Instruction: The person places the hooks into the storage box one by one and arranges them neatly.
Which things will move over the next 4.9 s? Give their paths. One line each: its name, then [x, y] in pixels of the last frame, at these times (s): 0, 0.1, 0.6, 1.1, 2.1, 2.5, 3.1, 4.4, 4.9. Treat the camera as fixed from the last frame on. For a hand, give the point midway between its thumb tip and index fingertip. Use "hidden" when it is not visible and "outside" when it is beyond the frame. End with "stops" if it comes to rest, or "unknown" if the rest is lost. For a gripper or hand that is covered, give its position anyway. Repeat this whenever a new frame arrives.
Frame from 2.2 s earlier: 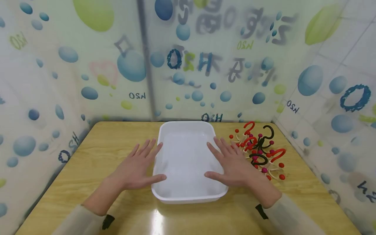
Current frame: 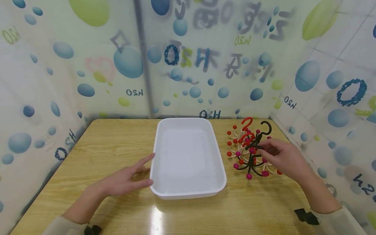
black multi-prong hook with pink ball tips: [251, 161] [251, 161] [247, 159] [248, 157] [230, 152] [205, 148] [184, 137] [173, 135] [174, 136]
right hand: [255, 151] [255, 150] [254, 148] [255, 146] [237, 136] [214, 129] [186, 120] [174, 121] [180, 118]

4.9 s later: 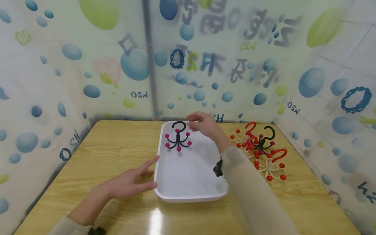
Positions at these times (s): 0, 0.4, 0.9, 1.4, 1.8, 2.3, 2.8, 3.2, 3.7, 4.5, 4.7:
red and cream multi-prong hook: [270, 165] [270, 165] [270, 165] [270, 165] [270, 165] [279, 166] [280, 165] [280, 165] [266, 166] [227, 151] [218, 145]
right hand: [184, 121] [205, 119] [239, 128] [272, 139] [280, 148] [279, 152] [283, 149] [283, 147] [266, 147] [229, 131] [219, 126]

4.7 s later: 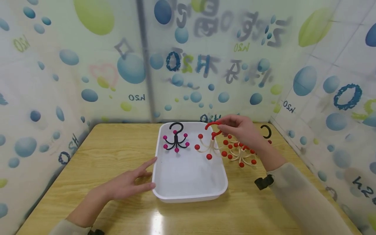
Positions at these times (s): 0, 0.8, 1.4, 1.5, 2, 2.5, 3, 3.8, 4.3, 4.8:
red and cream multi-prong hook: [211, 144] [194, 136] [194, 138] stops
right hand: [214, 126] [197, 120] [198, 124] [198, 124] [199, 123] [207, 120] [227, 124] [250, 135] [247, 138] [247, 141]

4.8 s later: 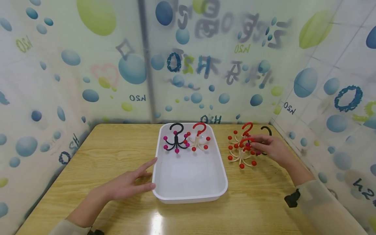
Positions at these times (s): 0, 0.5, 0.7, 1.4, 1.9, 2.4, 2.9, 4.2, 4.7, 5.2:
red and cream multi-prong hook: [242, 153] [243, 153] [243, 153] [217, 148] [187, 149] [176, 155] stops
right hand: [247, 142] [248, 141] [248, 140] [222, 131] [191, 133] [178, 140] [178, 143] [213, 139] [256, 136] [269, 131]

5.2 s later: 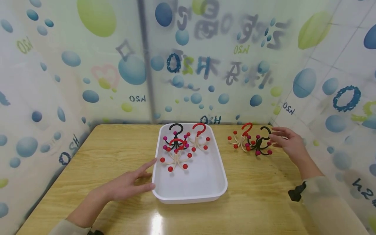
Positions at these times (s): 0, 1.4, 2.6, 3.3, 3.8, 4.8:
black multi-prong hook with pink ball tips: [259, 142] [265, 141] [209, 144] [201, 146] [198, 153] [198, 153]
right hand: [268, 131] [273, 130] [216, 130] [206, 134] [202, 140] [205, 140]

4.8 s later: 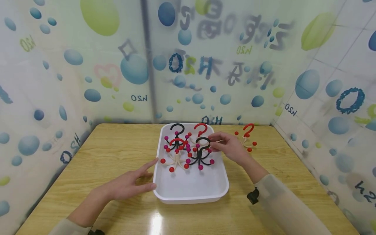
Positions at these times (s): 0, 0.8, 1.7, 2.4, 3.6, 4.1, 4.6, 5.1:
red and cream multi-prong hook: [244, 139] [244, 139] [244, 139] [241, 137] [235, 154] [208, 169] [189, 173] [189, 176]
right hand: [206, 141] [240, 134] [252, 124] [250, 126] [247, 136] [215, 149] [194, 155] [193, 160]

